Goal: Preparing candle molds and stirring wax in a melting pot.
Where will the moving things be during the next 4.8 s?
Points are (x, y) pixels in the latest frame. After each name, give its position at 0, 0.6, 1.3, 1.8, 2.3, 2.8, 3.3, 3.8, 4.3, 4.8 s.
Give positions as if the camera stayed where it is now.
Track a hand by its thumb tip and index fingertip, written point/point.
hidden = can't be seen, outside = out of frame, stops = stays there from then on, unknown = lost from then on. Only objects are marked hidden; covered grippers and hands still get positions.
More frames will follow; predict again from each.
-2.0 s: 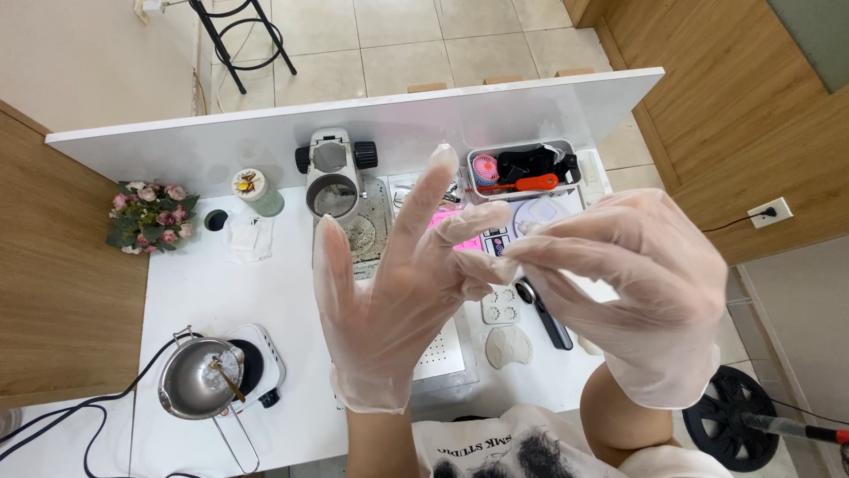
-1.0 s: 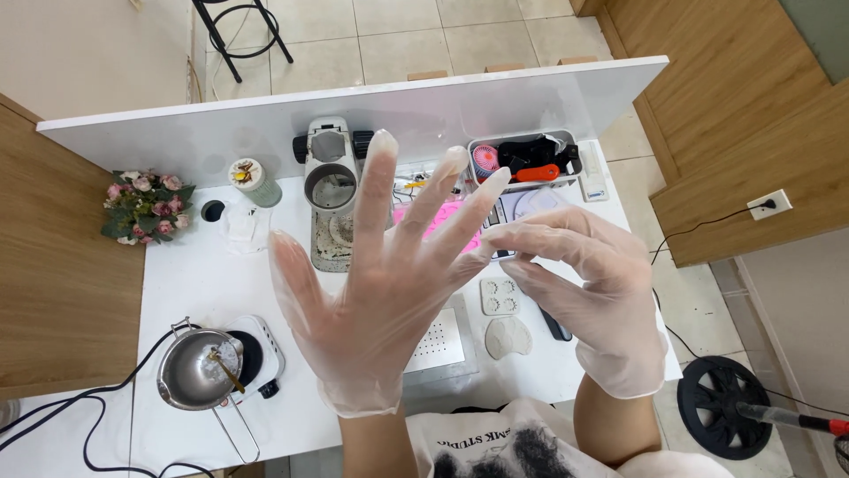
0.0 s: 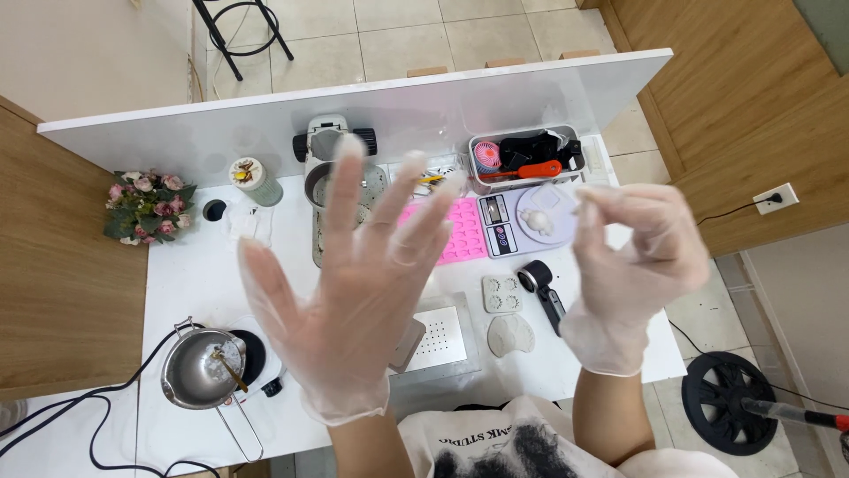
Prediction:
left hand: (241, 251)/(352, 151) (258, 250)/(381, 151) (263, 262)/(401, 173) (261, 269)/(413, 182) (224, 286)/(365, 180) (204, 278)/(258, 144) (239, 242)/(250, 153) (333, 157)/(292, 140) (392, 157)/(330, 114) (353, 176)/(295, 145)
right hand: (586, 198)/(589, 203) (490, 269)/(493, 245) (484, 287)/(483, 263) (487, 275)/(482, 258) (500, 261)/(509, 252) (486, 269)/(506, 231) (416, 307)/(420, 284) (415, 312)/(437, 319) (400, 290)/(394, 263) outside/(317, 437)

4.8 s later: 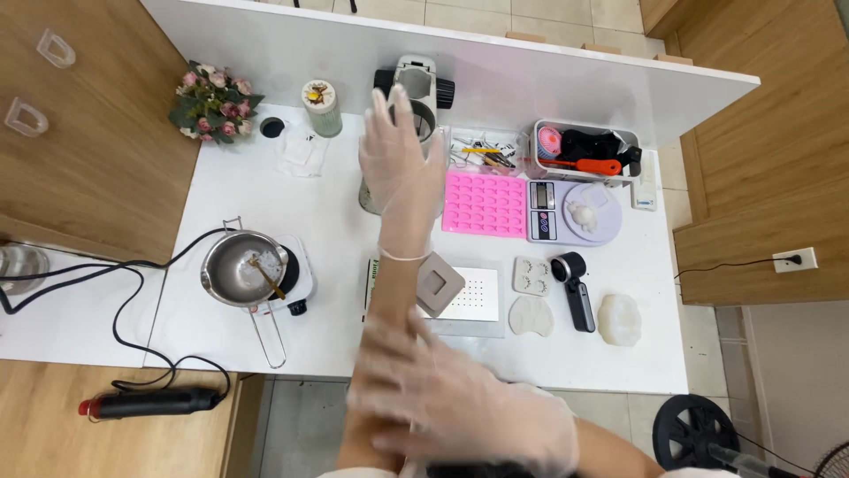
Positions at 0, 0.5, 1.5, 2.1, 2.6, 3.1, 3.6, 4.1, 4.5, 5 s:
gray-brown square mold: (436, 283) (436, 283) (436, 283) (436, 283) (428, 290) (464, 229) (504, 208) (518, 195) stops
left hand: (437, 130)/(394, 84) (344, 146)/(291, 108) (424, 211)/(437, 197) unknown
right hand: (382, 402)/(365, 358) outside/(278, 449) (358, 335)/(355, 296) (461, 314)/(482, 250) (432, 328)/(435, 260) (461, 251)/(478, 211) (494, 184)/(511, 171) (334, 292)/(340, 295) (334, 284)/(325, 293) (354, 289)/(334, 294)

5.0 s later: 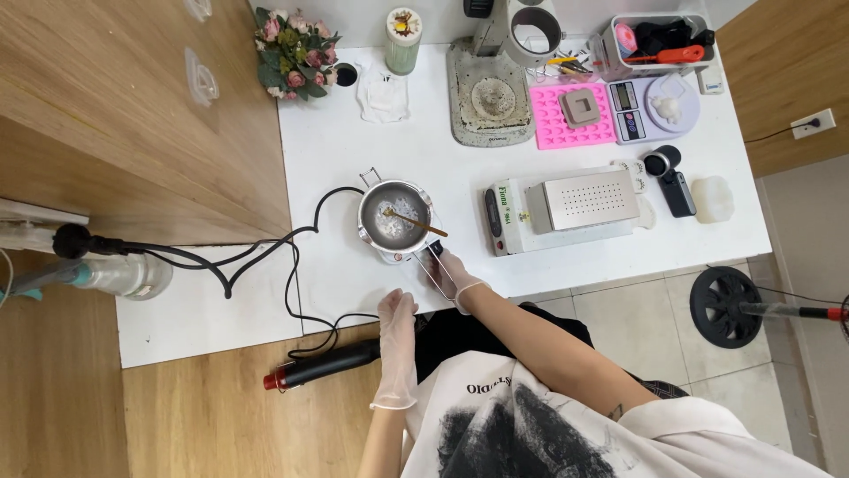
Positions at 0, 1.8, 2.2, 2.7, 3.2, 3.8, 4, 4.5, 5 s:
white square frame mold: (673, 89) (673, 89) (673, 89) (673, 89) (673, 89) (673, 89) (673, 89) (679, 110) (729, 117)
white wax figurine: (666, 108) (666, 108) (686, 118) (714, 106) (740, 107) (757, 99) (767, 99) (786, 102) (817, 94)
right hand: (440, 247)/(425, 255) (682, 158)/(698, 128) (666, 141)/(679, 112) (693, 121)/(695, 107) (739, 111)/(712, 114) (757, 104)/(727, 105) (767, 104)/(736, 103) (790, 102)/(753, 103) (820, 93)/(781, 78)

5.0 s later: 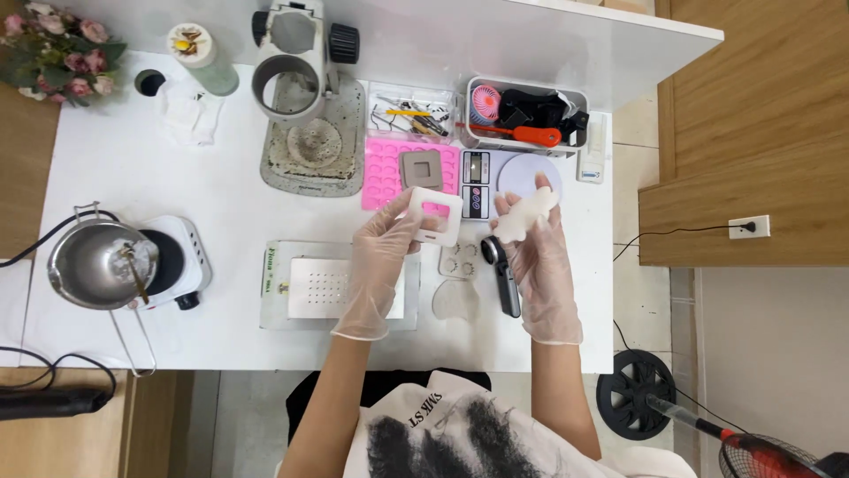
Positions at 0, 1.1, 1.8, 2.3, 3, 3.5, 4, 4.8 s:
gray-brown square mold: (421, 169) (421, 169) (421, 169) (431, 163) (380, 218) (332, 282) (334, 289) (336, 288)
white square frame mold: (434, 216) (326, 290) (321, 271) (289, 270) (229, 300) (267, 314) (321, 291) (332, 286)
white wax figurine: (525, 215) (312, 260) (451, 285) (433, 266) (405, 235) (356, 293) (396, 309) (338, 264)
left hand: (416, 213)/(417, 195) (303, 278)/(320, 253) (317, 289)/(307, 239) (284, 302)/(296, 247) (244, 338)/(234, 280) (280, 346)/(261, 288) (331, 317)/(311, 263) (340, 311)/(320, 258)
right hand: (544, 214)/(539, 181) (298, 259)/(330, 255) (467, 246)/(457, 257) (413, 182)/(466, 175) (369, 240)/(427, 231) (324, 308)/(379, 293) (372, 310)/(412, 298) (347, 266)/(348, 244)

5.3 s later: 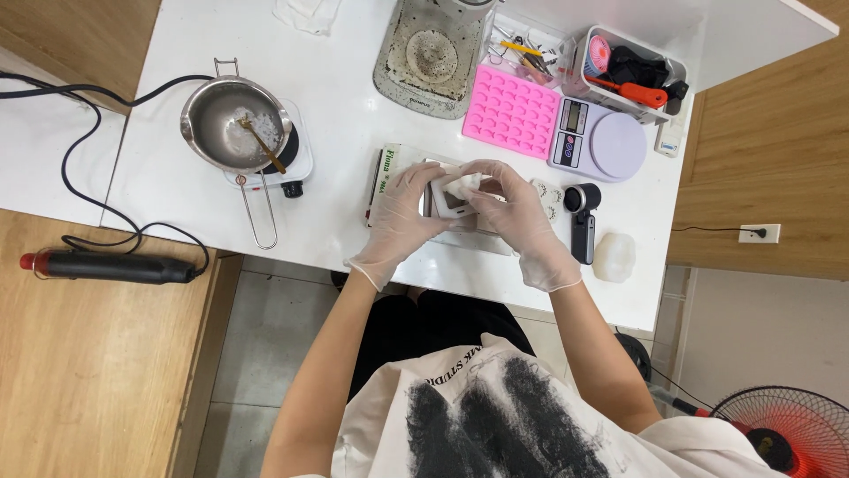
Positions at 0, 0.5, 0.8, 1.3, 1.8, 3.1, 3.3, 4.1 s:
gray-brown square mold: (447, 202) (446, 202) hidden hidden hidden (449, 219) stops
white wax figurine: (464, 186) (472, 188) (474, 185) (473, 182) (465, 184) (437, 172) (437, 171) (441, 180)
left hand: (456, 225)/(442, 171) (469, 220)/(443, 174) (469, 222)/(438, 177) (460, 221)/(448, 147) (466, 229)/(448, 158) (453, 223)/(419, 178) (453, 223)/(413, 182) (457, 231)/(413, 198)
right hand: (467, 197)/(467, 171) (468, 200)/(474, 180) (468, 202)/(480, 173) (466, 204)/(477, 164) (461, 204)/(467, 167) (445, 180)/(438, 144) (444, 188)/(438, 155) (443, 198)/(442, 159)

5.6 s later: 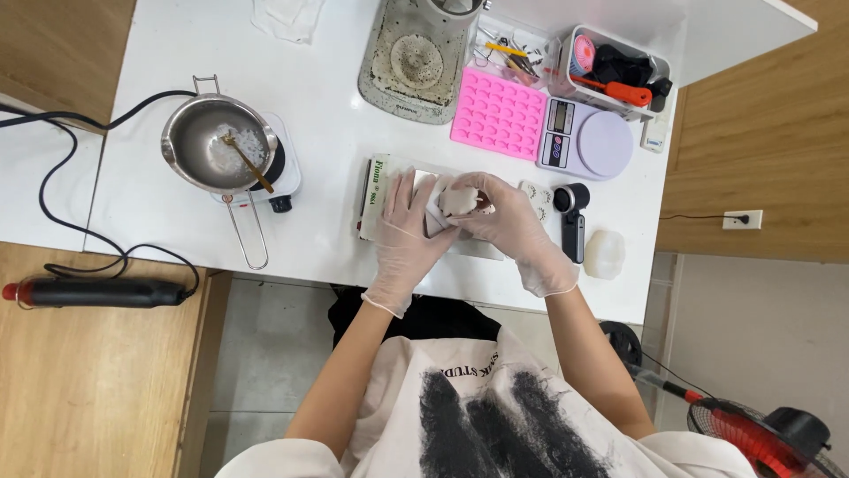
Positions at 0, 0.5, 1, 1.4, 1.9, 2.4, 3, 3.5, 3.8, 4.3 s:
gray-brown square mold: (442, 212) (444, 212) (443, 210) (445, 209) (464, 201) (462, 201) (447, 195) (434, 194) (433, 190) (444, 191)
white wax figurine: (459, 200) (458, 199) (456, 203) (460, 199) (507, 188) (510, 188) (477, 187) (450, 192) (455, 188) (467, 187)
left hand: (455, 231)/(428, 177) (444, 248)/(438, 176) (452, 237)/(438, 177) (451, 244)/(444, 181) (469, 226)/(435, 176) (466, 240)/(453, 177) (460, 231)/(431, 170) (449, 225)/(416, 172) (450, 220)/(413, 169) (464, 218)/(429, 165)
right hand: (454, 222)/(456, 188) (454, 221)/(455, 187) (450, 226)/(450, 187) (456, 221)/(465, 184) (505, 197)/(511, 173) (522, 189)/(508, 175) (480, 196)/(483, 167) (446, 213)/(448, 172) (452, 204)/(455, 169) (464, 207)/(468, 168)

